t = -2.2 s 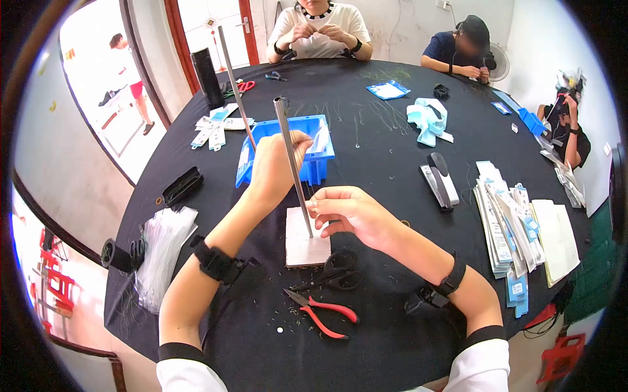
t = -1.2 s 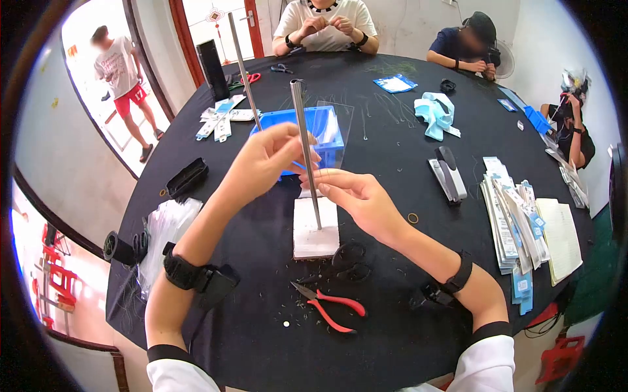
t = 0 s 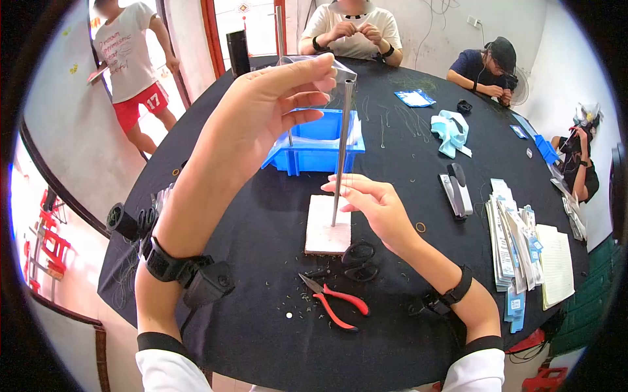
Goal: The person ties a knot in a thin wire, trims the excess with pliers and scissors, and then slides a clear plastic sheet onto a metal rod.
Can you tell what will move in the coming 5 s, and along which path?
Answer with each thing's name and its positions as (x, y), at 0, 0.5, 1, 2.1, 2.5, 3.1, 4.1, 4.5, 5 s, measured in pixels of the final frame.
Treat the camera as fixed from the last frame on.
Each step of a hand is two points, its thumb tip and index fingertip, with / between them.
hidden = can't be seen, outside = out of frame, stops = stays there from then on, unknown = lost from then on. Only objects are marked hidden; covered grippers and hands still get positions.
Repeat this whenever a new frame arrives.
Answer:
clear plastic sleeve: (319, 71) (349, 81) (346, 96) (341, 103) (349, 110) (352, 122) (351, 135) stops
left hand: (316, 52)/(326, 71) (351, 116)/(352, 112) (355, 140)/(357, 133) (352, 176)/(352, 174) (350, 183)/(352, 182) (351, 196)/(352, 194) (353, 199)/(356, 199) stops
right hand: (343, 190)/(328, 189) (344, 189)/(328, 191) (342, 183)/(323, 184) (347, 193)/(333, 205) (352, 216)/(357, 197) (368, 107)/(364, 85) (342, 87)/(347, 87) (369, 81)/(357, 70) (363, 88)/(367, 83)

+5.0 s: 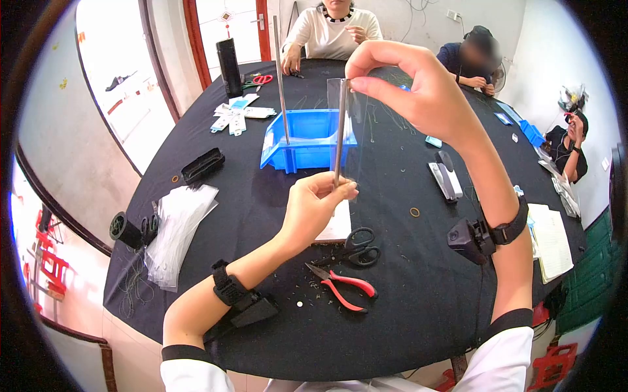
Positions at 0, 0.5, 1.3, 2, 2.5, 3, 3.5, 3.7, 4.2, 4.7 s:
clear plastic sleeve: (345, 123) (347, 121) (368, 55) (259, 227) (162, 266) (167, 253) stops
left hand: (351, 188)/(352, 188) (351, 181)/(352, 184) (378, 65)/(375, 76) (234, 215)/(256, 225) (167, 246)/(164, 244) (174, 290)/(152, 276) (227, 314)/(208, 314) (226, 324)/(222, 319) (241, 344)/(229, 315) (253, 343)/(241, 329)

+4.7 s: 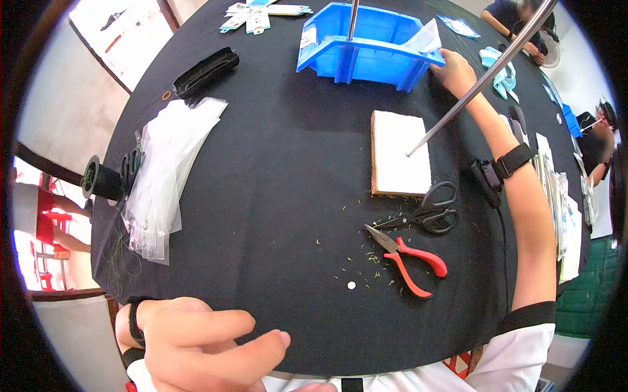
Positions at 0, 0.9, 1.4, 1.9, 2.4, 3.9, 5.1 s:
right hand: (429, 63)/(437, 59) (430, 63)/(436, 63) (432, 63)/(440, 66) (433, 62)/(439, 63) (432, 66)/(439, 63) (480, 111)/(477, 109) (394, 278)/(402, 276)

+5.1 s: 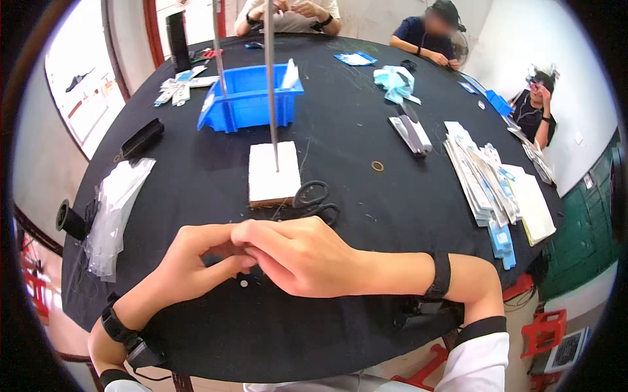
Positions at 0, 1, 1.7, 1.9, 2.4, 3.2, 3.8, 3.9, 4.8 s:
thin green wire: (300, 174) (241, 210) (263, 202) (273, 209) (277, 201) (222, 220) (204, 219) (199, 213) (198, 267)
left hand: (244, 263)/(253, 239) (241, 281)/(243, 275) (243, 274)/(244, 269) (250, 277)/(254, 271) (252, 275)/(255, 271) (202, 230)/(205, 222) (168, 217)/(176, 217) (164, 217)/(170, 213) (95, 202)/(93, 202)
right hand: (253, 254)/(241, 240) (264, 235)/(243, 183) (301, 141)/(277, 159) (320, 142)/(296, 145) (322, 142)/(309, 131) (244, 256)/(239, 258) (262, 229)/(261, 236) (268, 220)/(268, 227) (265, 231)/(264, 236)

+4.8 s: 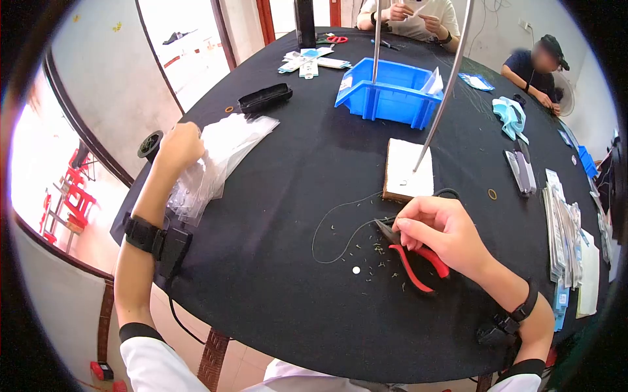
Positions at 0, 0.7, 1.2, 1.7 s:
thin green wire: (315, 240) (316, 244) (315, 244) (316, 258)
black scissors: hidden (196, 124) (248, 127) (329, 217)
left hand: (196, 142)/(192, 142) (205, 123)/(197, 120) (252, 138)/(258, 118) (334, 232)/(338, 204)

